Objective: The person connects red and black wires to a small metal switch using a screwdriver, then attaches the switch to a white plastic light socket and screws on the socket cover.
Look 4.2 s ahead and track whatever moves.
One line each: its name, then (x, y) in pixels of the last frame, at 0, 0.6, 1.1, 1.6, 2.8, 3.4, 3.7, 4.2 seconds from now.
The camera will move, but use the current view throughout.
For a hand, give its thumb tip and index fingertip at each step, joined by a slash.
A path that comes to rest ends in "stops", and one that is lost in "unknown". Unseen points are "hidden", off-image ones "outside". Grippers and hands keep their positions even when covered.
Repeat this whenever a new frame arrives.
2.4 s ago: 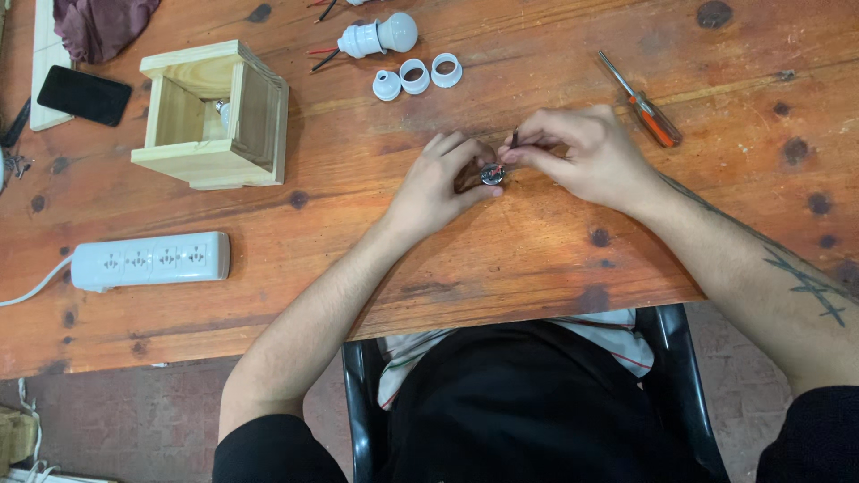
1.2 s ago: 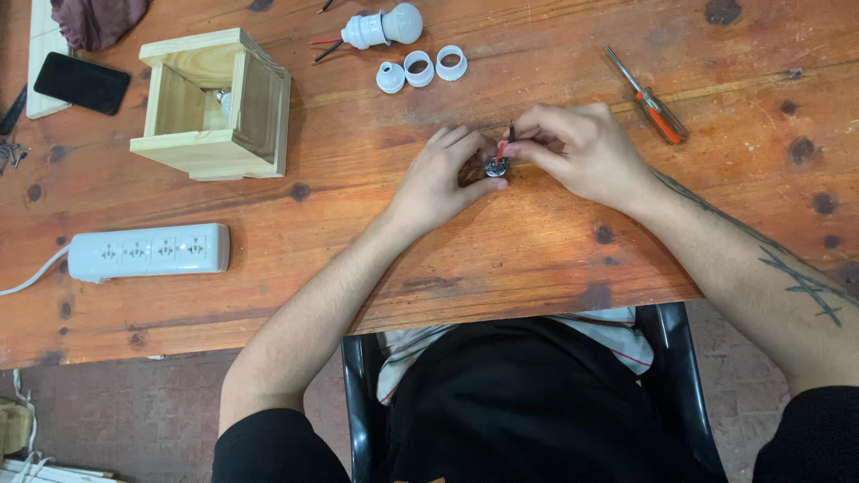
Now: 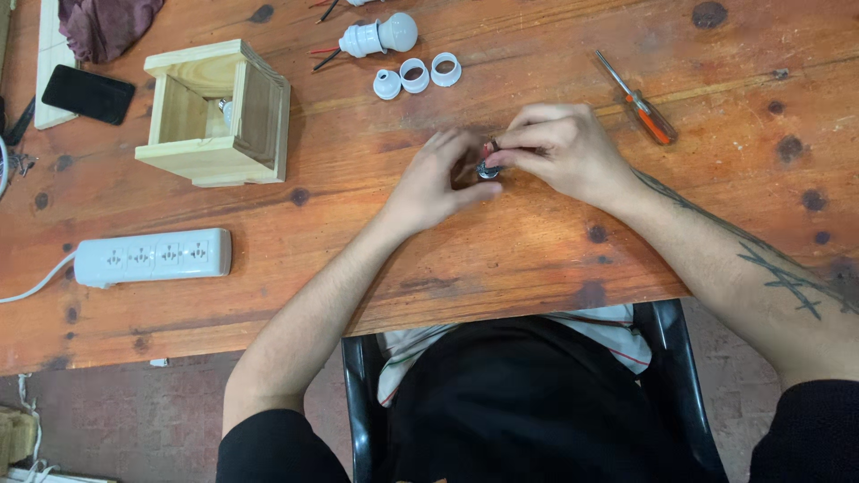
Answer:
orange-handled screwdriver: (635, 101) (635, 101) (591, 162) (562, 184) (561, 181) (562, 181) (566, 183) (557, 183)
left hand: (503, 188)/(485, 154) (496, 164)/(493, 169) (492, 168)/(492, 171) (490, 172)/(492, 161) (489, 173)/(495, 160) (486, 176)/(490, 159) stops
right hand: (491, 157)/(495, 152) (515, 145)/(517, 95) (602, 171)/(607, 162) (569, 192)/(570, 176) (572, 187)/(571, 177) (585, 177)/(583, 159) (593, 172)/(590, 184) (576, 171)/(573, 185)

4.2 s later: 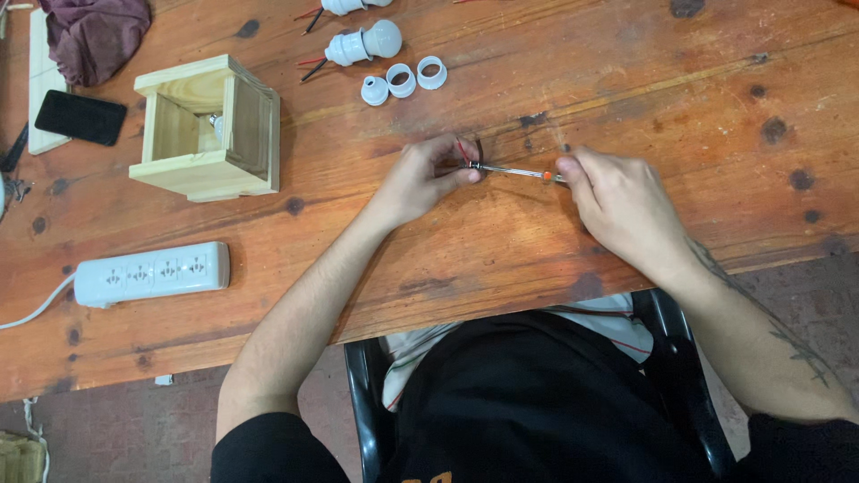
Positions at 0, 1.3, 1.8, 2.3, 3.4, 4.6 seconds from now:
orange-handled screwdriver: (548, 176) (520, 189) (523, 202) (523, 205) (520, 199) (518, 208)
right hand: (566, 163)/(564, 177) (527, 196)/(534, 183) (534, 213)/(530, 195) (533, 218)/(526, 197) (530, 212)/(514, 201) (522, 196)/(493, 183)

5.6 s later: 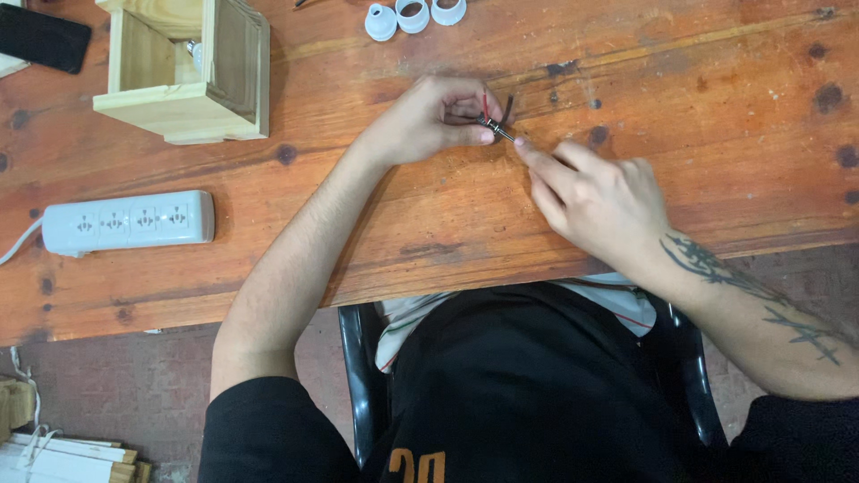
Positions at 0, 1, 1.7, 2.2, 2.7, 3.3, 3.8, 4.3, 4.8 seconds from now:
right hand: (536, 175)/(520, 141) (541, 159)/(516, 133) (536, 181)/(520, 160) (535, 177)/(515, 140) (532, 162)/(508, 149) (538, 161)/(511, 131) (532, 176)/(517, 139) stops

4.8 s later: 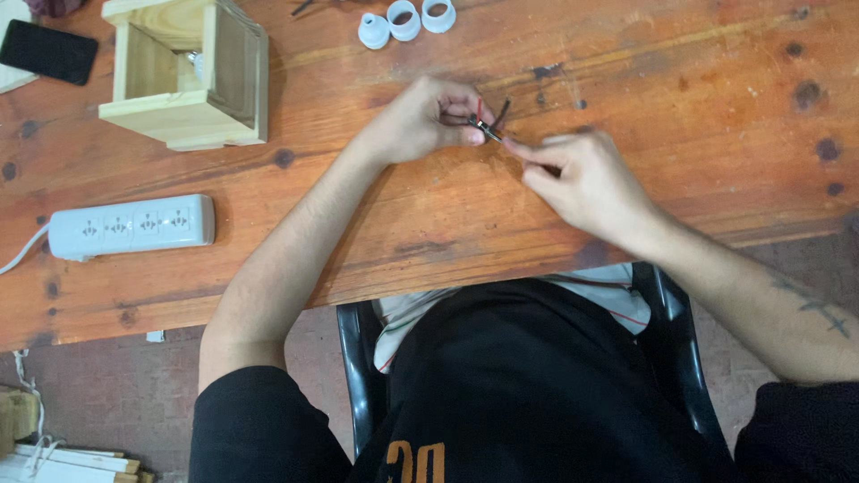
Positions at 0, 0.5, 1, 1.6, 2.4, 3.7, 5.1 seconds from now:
orange-handled screwdriver: (540, 165) (537, 170) (534, 170) (537, 150) (539, 157) (596, 78) hidden
metal socket core with red and black wires: (479, 126) (480, 128) (476, 122) (475, 116) (478, 125) (480, 107) (527, 50)
left hand: (484, 142)/(486, 127) (482, 142)/(487, 124) (479, 135)/(488, 110) (472, 124)/(469, 109) (484, 139)/(481, 126) (485, 115)/(476, 103) (390, 38)/outside
right hand: (525, 169)/(504, 145) (522, 161)/(499, 134) (523, 148)/(507, 140) (537, 169)/(534, 148) (535, 176)/(510, 141) (590, 92)/(603, 73) outside/(515, 16)

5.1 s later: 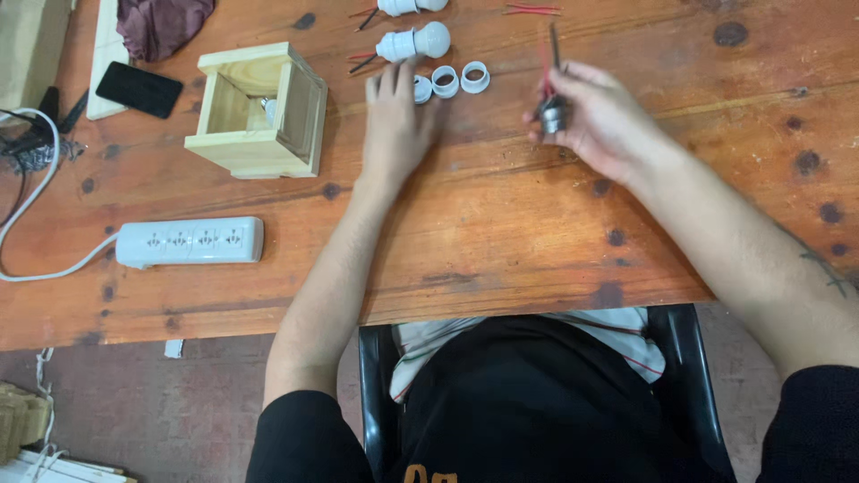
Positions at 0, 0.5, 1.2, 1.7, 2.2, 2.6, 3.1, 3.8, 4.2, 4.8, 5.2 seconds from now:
metal socket core with red and black wires: (553, 115) (553, 129) (547, 146) (544, 153) (543, 154) (544, 153) (538, 160) (538, 122) (534, 126) (525, 135) (521, 135)
white plastic socket cap: (420, 89) (449, 101) (484, 124) (485, 124) (487, 126) (489, 131) (496, 134) (485, 112) stops
left hand: (435, 98)/(423, 58) (438, 101)/(446, 87) (470, 124)/(485, 111) (470, 122)/(486, 112) (472, 124)/(489, 115) (477, 129)/(494, 120) (483, 133)/(499, 121) (471, 118)/(484, 95) (474, 118)/(483, 92) (473, 119)/(480, 86) (478, 125)/(482, 89)
right hand: (550, 75)/(544, 88) (514, 137)/(515, 109) (520, 138)/(517, 121) (516, 143)/(516, 129) (514, 145)/(515, 131) (518, 144)/(518, 130) (517, 151)/(516, 136) (516, 137)/(520, 102) (505, 144)/(521, 102) (509, 146)/(519, 108) (508, 145)/(521, 111)

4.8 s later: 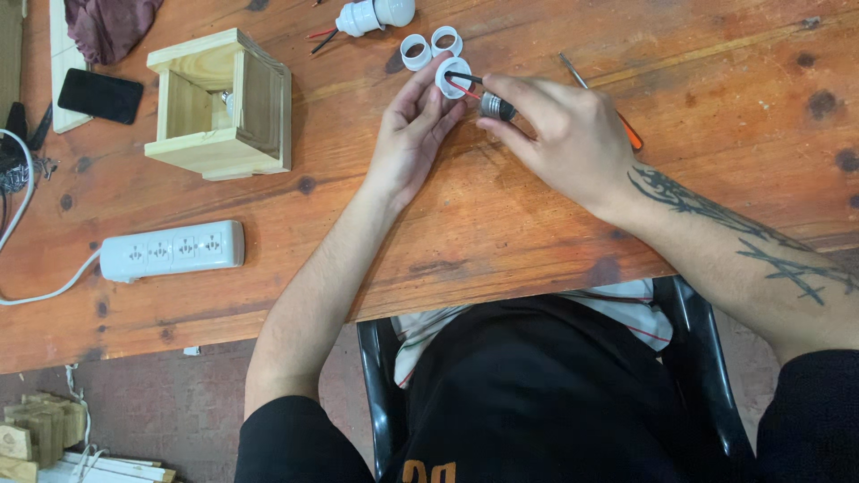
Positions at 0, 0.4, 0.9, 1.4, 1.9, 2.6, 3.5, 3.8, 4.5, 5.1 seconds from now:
metal socket core with red and black wires: (497, 107) (493, 108) (494, 106) (491, 106) (487, 104) (483, 94) (484, 93) (487, 95) (493, 99) (490, 104)
white plastic socket cap: (454, 78) (457, 82) (457, 81) (459, 83) (468, 89) (462, 84) (464, 83) (468, 86) (468, 96) (467, 100)
left hand: (441, 94)/(447, 55) (447, 100)/(449, 58) (445, 96)/(449, 62) (448, 96)/(451, 58) (460, 108)/(462, 66) (464, 110)/(456, 62) (459, 105)/(458, 69) (463, 110)/(463, 66) (472, 123)/(463, 79) (470, 122)/(463, 81)
right hand: (480, 121)/(486, 78) (481, 120)/(489, 81) (483, 115)/(493, 79) (484, 116)/(489, 79) (480, 118)/(482, 83) (486, 109)/(482, 75) (482, 111)/(485, 71) (483, 114)/(488, 74) (490, 118)/(496, 62) (491, 116)/(495, 86)

